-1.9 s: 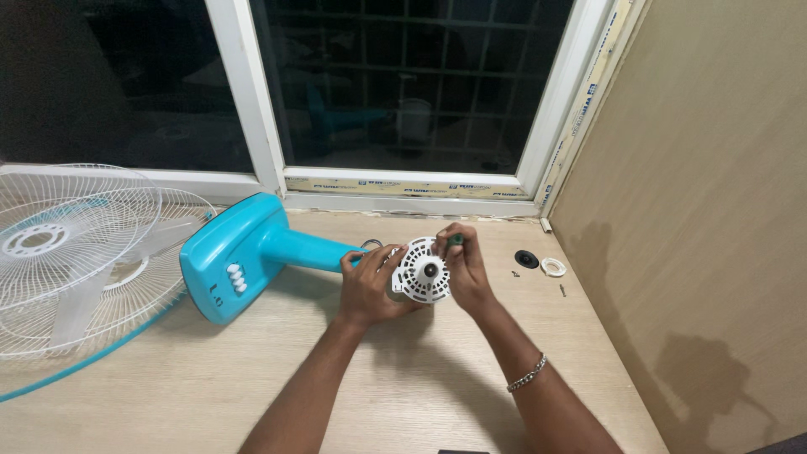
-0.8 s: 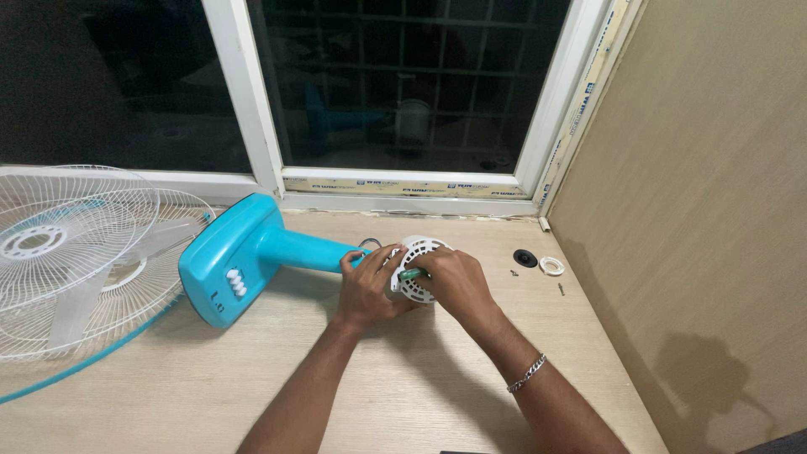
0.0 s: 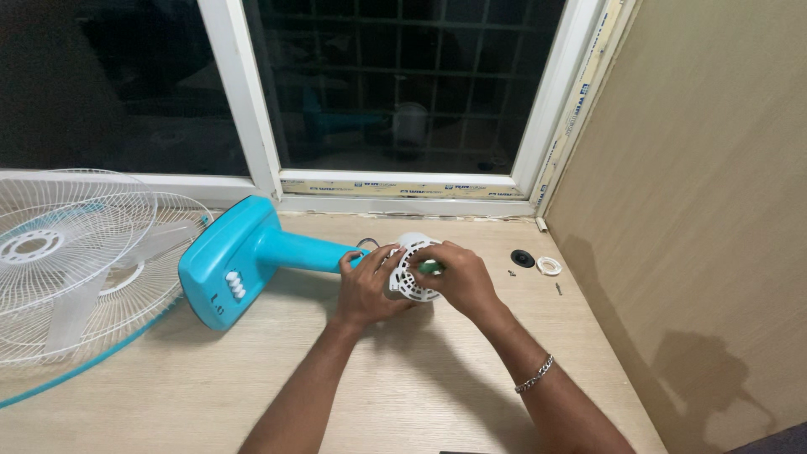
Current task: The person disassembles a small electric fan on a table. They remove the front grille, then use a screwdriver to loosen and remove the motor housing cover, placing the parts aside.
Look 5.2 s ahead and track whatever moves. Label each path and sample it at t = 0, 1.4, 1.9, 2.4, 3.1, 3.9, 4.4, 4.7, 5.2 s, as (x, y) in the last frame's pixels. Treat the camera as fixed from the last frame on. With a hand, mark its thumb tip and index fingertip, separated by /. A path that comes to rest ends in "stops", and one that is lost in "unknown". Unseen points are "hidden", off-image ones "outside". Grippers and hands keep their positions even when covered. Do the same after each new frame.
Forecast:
green-handled screwdriver: (429, 267) (533, 265) (540, 261) (478, 279) (480, 274) (468, 271) (462, 273) (463, 271) (461, 278)
left hand: (423, 305)/(402, 252) (415, 304)/(431, 270) (418, 299)/(429, 272) (417, 314)/(421, 258) (426, 310)/(417, 257) stops
right hand: (414, 275)/(415, 261) (521, 274)/(525, 270) (532, 260)/(535, 268) (450, 305)/(464, 262) (464, 283)/(465, 262) (456, 274)/(477, 254) (468, 278)/(467, 253) (469, 273)/(472, 261) (463, 282)/(461, 270)

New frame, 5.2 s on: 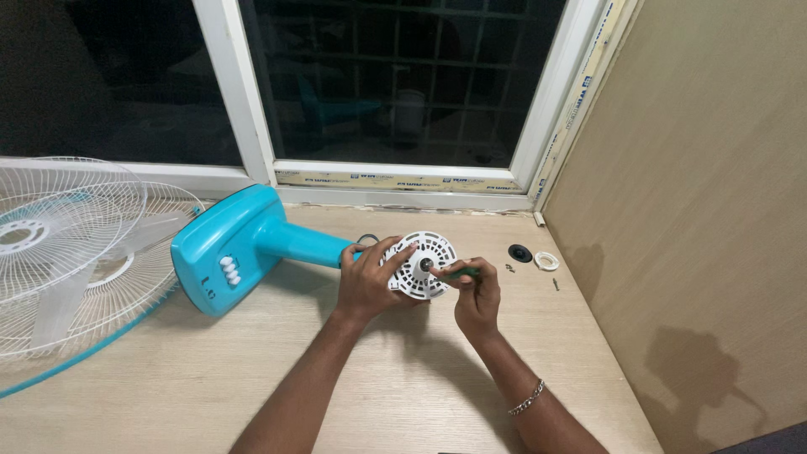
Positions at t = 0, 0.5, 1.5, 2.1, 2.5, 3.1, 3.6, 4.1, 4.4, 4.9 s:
green-handled screwdriver: (462, 272) (455, 276) (445, 274) (452, 287) (456, 295) (473, 305) (476, 311) (444, 312) stops
left hand: (426, 302)/(414, 248) (425, 301)/(414, 248) (424, 302)/(415, 249) (425, 303)/(414, 249) (422, 303)/(413, 242) (423, 304)/(418, 243) (421, 302)/(427, 227) (420, 305)/(424, 233) stops
right hand: (463, 277)/(462, 265) (455, 278)/(455, 268) (428, 285)/(436, 269) (423, 286)/(420, 275) (453, 308)/(462, 291) (462, 315)/(476, 302) (477, 302)/(467, 302) (442, 295)/(434, 306) stops

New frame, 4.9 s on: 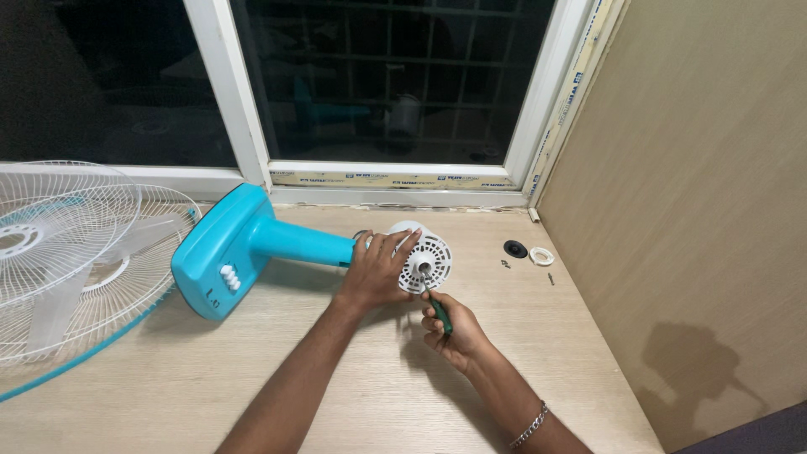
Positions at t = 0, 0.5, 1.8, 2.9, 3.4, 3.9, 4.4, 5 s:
green-handled screwdriver: (438, 306) (442, 312) (434, 310) (433, 285) (475, 259) (465, 265) (466, 257) (470, 250)
left hand: (421, 302)/(417, 232) (425, 301)/(420, 239) (426, 298)/(413, 236) (424, 288)/(411, 234) (418, 294)/(406, 222) (416, 300)/(410, 236) (433, 296)/(417, 244) (428, 299)/(428, 259)
right hand: (434, 293)/(427, 299) (434, 292)/(427, 297) (433, 294)/(420, 301) (426, 292)/(433, 296) (469, 267)/(461, 262) (455, 270)/(456, 257) (454, 255)/(458, 255) (499, 244)/(474, 242)

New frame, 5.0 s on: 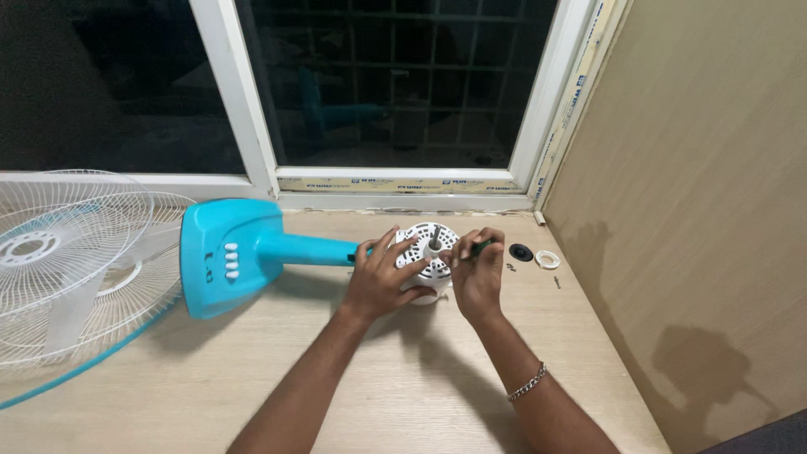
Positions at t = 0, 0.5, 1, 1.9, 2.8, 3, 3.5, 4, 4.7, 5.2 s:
green-handled screwdriver: (473, 251) (454, 263) hidden hidden hidden hidden (475, 252) (463, 273) (478, 282) (466, 238)
white perforated motor cover: (429, 251) (427, 252) (433, 251) (429, 257) (427, 255) (428, 254) (427, 261) (424, 274) stops
left hand: (432, 300)/(431, 260) (439, 294)/(414, 242) (429, 287)/(428, 221) (417, 289)/(425, 236) (420, 292)/(426, 230) (423, 294)/(425, 228) (423, 296)/(426, 236) (417, 307)/(423, 247) (421, 280)/(422, 249) (402, 304)/(423, 259)
right hand: (501, 245)/(477, 243) (470, 254)/(464, 269) (417, 307)/(435, 317) (408, 330)/(427, 334) (419, 316)/(437, 320) (443, 292)/(457, 304) (453, 250)/(460, 246) (437, 277)/(449, 276) (477, 245)/(471, 255) (492, 207)/(480, 214)

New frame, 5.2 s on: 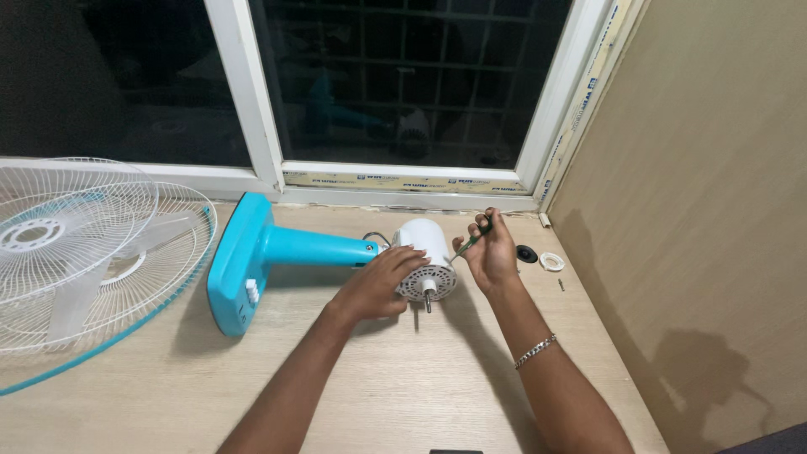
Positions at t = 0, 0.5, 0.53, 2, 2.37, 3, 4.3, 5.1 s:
green-handled screwdriver: (472, 241) (468, 242) (468, 242) (448, 278) (465, 253) (471, 274) (490, 237) (466, 255)
white perforated motor cover: (427, 281) (427, 283) (427, 283) (419, 292) (422, 290) (425, 287) (430, 262) (425, 263)
left hand: (405, 304)/(428, 260) (404, 293)/(418, 258) (403, 293)/(417, 257) (391, 282)/(417, 266) (398, 291)/(418, 267) (419, 313)/(432, 277) (425, 299)/(420, 246) (421, 295)/(421, 243)
right hand: (499, 210)/(487, 216) (489, 209)/(480, 213) (486, 208)/(479, 213) (468, 249)/(462, 265) (483, 229)/(475, 235) (470, 247)/(462, 247) (512, 226)/(500, 218) (472, 234)/(473, 240)

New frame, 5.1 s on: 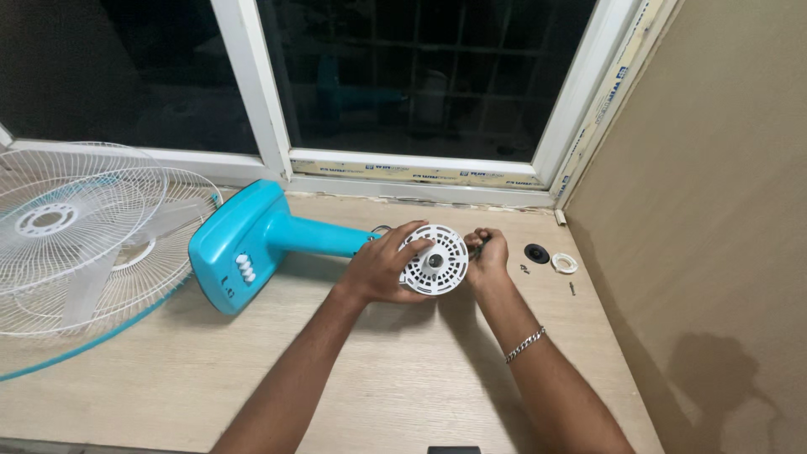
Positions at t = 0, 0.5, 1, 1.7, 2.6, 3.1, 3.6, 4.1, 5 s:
turquoise fan body with white motor: (318, 237) (314, 236) (320, 234) (324, 235) (327, 223) stops
green-handled screwdriver: (478, 250) (496, 250) (476, 258) (494, 270) (466, 248) (448, 256) (452, 262) (455, 265) (441, 266)
white perforated motor cover: (434, 260) (431, 249) (437, 245) (464, 227) (432, 221) (417, 233) (422, 241) (421, 244) (427, 240)
left hand: (429, 293)/(431, 240) (434, 288)/(427, 236) (436, 287)/(429, 231) (437, 281)/(420, 222) (406, 272)/(407, 217) (410, 260)/(407, 243) (410, 261)/(409, 251) (414, 265)/(411, 253) (414, 259)/(416, 255)
right hand: (485, 228)/(486, 235) (529, 216)/(514, 219) (444, 262)/(464, 251) (482, 236)/(481, 230) (441, 237)/(451, 226) (421, 253)/(433, 237) (428, 259)/(431, 257) (428, 262)/(448, 240) (426, 267)/(432, 259)

